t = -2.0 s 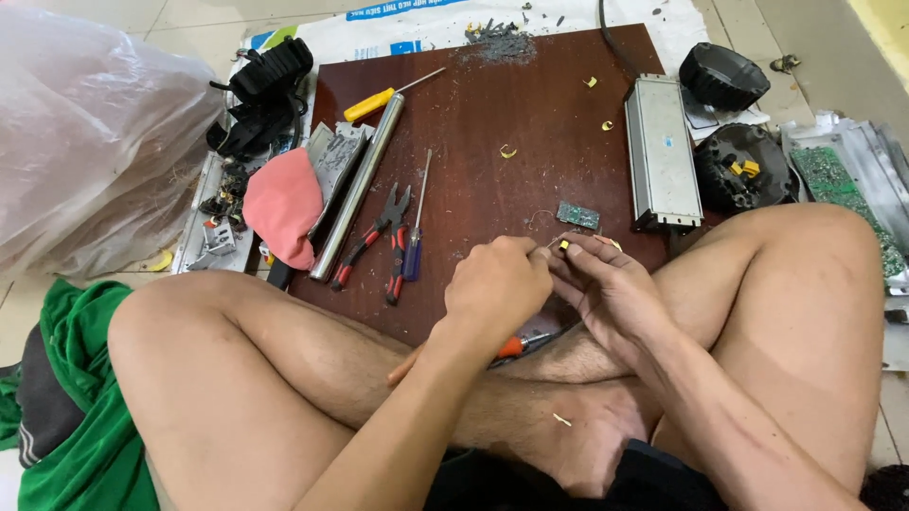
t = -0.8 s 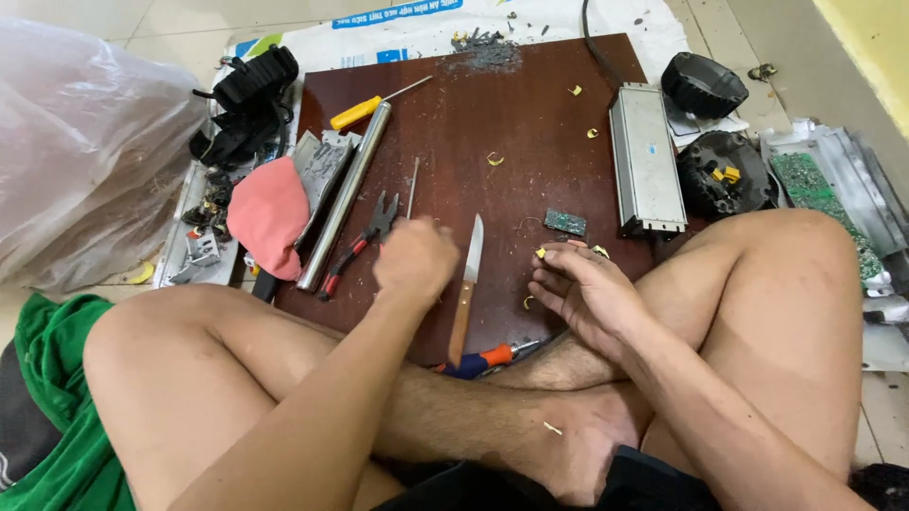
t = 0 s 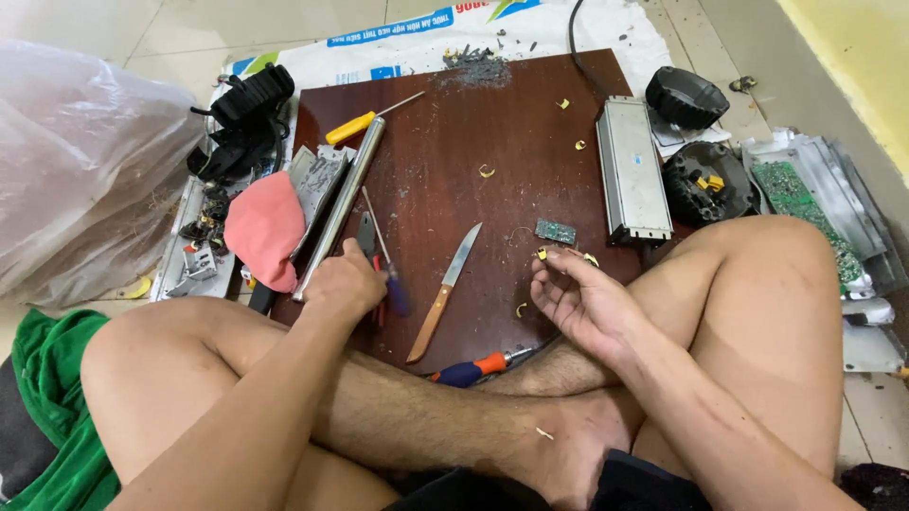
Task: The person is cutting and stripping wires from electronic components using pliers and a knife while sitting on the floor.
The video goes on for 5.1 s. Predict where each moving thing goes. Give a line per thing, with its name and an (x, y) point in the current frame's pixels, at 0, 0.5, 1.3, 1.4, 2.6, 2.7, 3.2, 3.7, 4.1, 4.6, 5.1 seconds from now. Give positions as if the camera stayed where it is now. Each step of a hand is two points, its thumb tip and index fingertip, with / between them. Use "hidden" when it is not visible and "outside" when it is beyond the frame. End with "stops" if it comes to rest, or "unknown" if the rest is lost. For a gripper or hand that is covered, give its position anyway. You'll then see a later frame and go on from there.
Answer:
red and black pliers: (368, 253) (365, 252) (372, 270) (372, 270) (474, 286) (475, 287) (474, 292) (499, 272) (534, 281) (507, 277) (484, 290)
small yellow transformer coil: (541, 254) (542, 254) (513, 287) (522, 279) (535, 255) (536, 254) (533, 260) (537, 221) (570, 239) (539, 225) (530, 255)
left hand: (384, 274)/(352, 263) (354, 276)/(337, 277) (500, 284)/(504, 285) (487, 273)/(482, 274) (457, 302)/(452, 283) (454, 307)/(454, 285) (451, 316)/(451, 290) (502, 279)/(475, 285) (523, 282)/(518, 306) (494, 314)/(492, 312) (461, 321)/(458, 305)
right hand: (549, 257)/(545, 251) (551, 255)/(546, 249) (515, 289)/(513, 283) (526, 279)/(521, 275) (544, 257)/(541, 252) (545, 257)/(540, 253) (541, 263)/(538, 262) (480, 313)/(488, 286) (512, 278)/(492, 287) (562, 232)/(540, 243) (533, 258)/(534, 256)

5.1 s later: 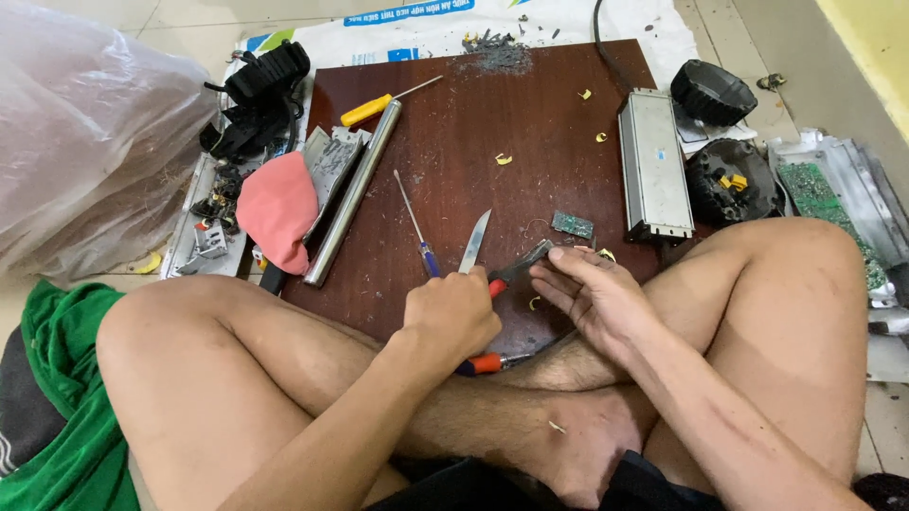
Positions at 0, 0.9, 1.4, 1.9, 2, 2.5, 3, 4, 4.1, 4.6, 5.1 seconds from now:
red and black pliers: (500, 281) (408, 271) stops
small yellow transformer coil: (548, 248) (545, 262) (540, 266) (539, 269) (543, 269) (544, 270) (532, 277) (509, 291) (509, 290) (488, 283) (508, 288)
left hand: (475, 312)/(472, 295) (530, 256)/(536, 248) (519, 258)/(527, 258) (539, 256)/(537, 253) (540, 267)/(537, 260) (543, 277)/(539, 270) (531, 274)/(533, 279) (510, 293)/(509, 296) (514, 304)/(507, 281) (487, 290)/(494, 288) (501, 290)/(507, 291)
right hand: (552, 251)/(551, 249) (550, 266)/(544, 259) (544, 271)/(541, 262) (540, 269)/(538, 256) (540, 269)/(539, 256) (548, 268)/(548, 253) (532, 274)/(527, 258) (514, 290)/(510, 285) (514, 288)/(514, 285) (526, 274)/(523, 277) (516, 291)/(514, 273)

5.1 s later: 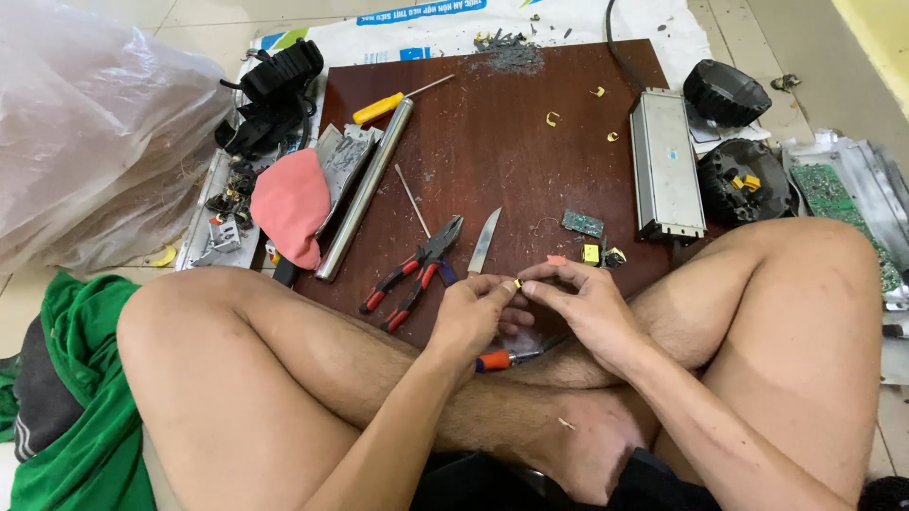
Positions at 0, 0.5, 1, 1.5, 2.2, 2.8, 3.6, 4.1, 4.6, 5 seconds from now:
wooden-handled knife: (474, 270) (474, 270) (474, 270) (474, 274) (492, 314) stops
small yellow transformer coil: (518, 284) (523, 280) (530, 275) (530, 276) (550, 248) stops
left hand: (512, 285)/(517, 287) (518, 279)/(513, 284) (513, 293)/(510, 286) (472, 295)/(459, 287) (493, 321)/(499, 319) (494, 322)/(500, 321) (482, 308)/(489, 326) (487, 315)/(490, 340) (482, 309)/(491, 329) (483, 305)/(494, 325)
right hand: (527, 286)/(525, 269) (519, 289)/(522, 271) (531, 280)/(531, 270) (533, 277)/(528, 264) (554, 249)/(552, 241) (556, 249)/(554, 239) (561, 245)/(554, 240) stops

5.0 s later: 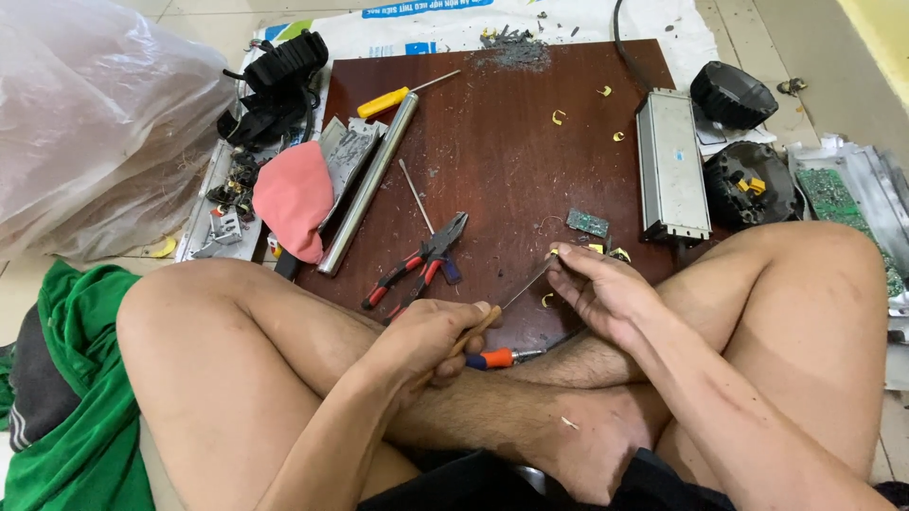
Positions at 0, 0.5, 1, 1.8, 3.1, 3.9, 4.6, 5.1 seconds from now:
wooden-handled knife: (496, 314) (496, 315) (501, 314) (497, 313) (462, 267) (522, 266) stops
small yellow transformer coil: (554, 253) (556, 251) (554, 253) (557, 250) (551, 252) (539, 271) (527, 273) (530, 269)
left hand: (490, 303)/(500, 323) (491, 306)/(499, 325) (511, 312)/(504, 347) (493, 305)/(492, 339) (472, 270)/(474, 285) (531, 266)/(536, 252) (522, 275)/(529, 259) (530, 273)/(536, 261)
right hand: (563, 246)/(556, 245) (564, 246)/(556, 246) (559, 251)/(556, 245) (562, 252)/(557, 242) (551, 257)/(549, 242) (543, 265)/(540, 261) (531, 278)/(532, 276) (546, 267)/(541, 273)

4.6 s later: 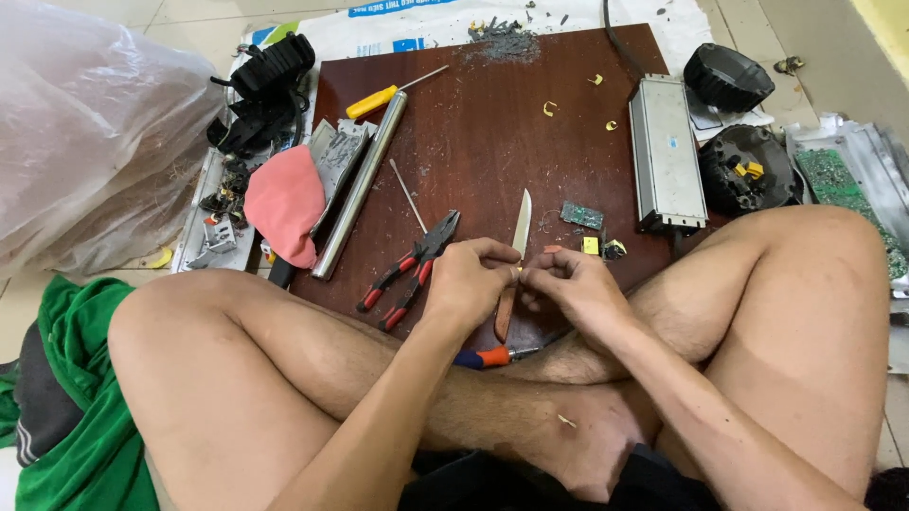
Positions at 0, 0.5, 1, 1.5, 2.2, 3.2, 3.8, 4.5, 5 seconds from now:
small yellow transformer coil: (518, 270) (521, 266) (489, 274) (508, 273) (505, 279) (502, 277) (460, 268) (496, 277) (523, 287)
left hand: (513, 273)/(520, 256) (521, 270)/(527, 257) (489, 280)/(489, 265) (517, 278)/(511, 259) (506, 280)/(511, 274) (505, 286)/(518, 269) (455, 266)/(459, 261) (494, 283)/(496, 273) (516, 285)/(519, 266)
right hand: (523, 275)/(524, 273) (537, 263)/(533, 270) (595, 233)/(589, 238) (641, 203)/(640, 212) (655, 197)/(662, 209) (529, 276)/(529, 262) (612, 207)/(608, 209) (494, 267)/(500, 286) (516, 257)/(547, 283)

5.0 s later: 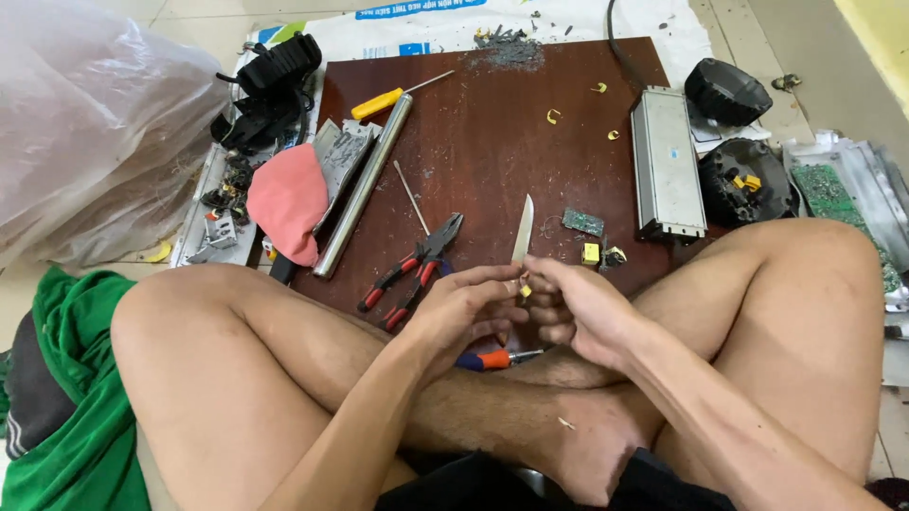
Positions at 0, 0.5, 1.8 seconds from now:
small yellow transformer coil: (525, 291) (516, 289) (489, 288)
left hand: (519, 288)/(521, 271) (526, 297)/(513, 288) (490, 288)/(481, 281)
right hand: (519, 261)/(550, 287) (512, 274)/(531, 290) (493, 285)/(499, 281)

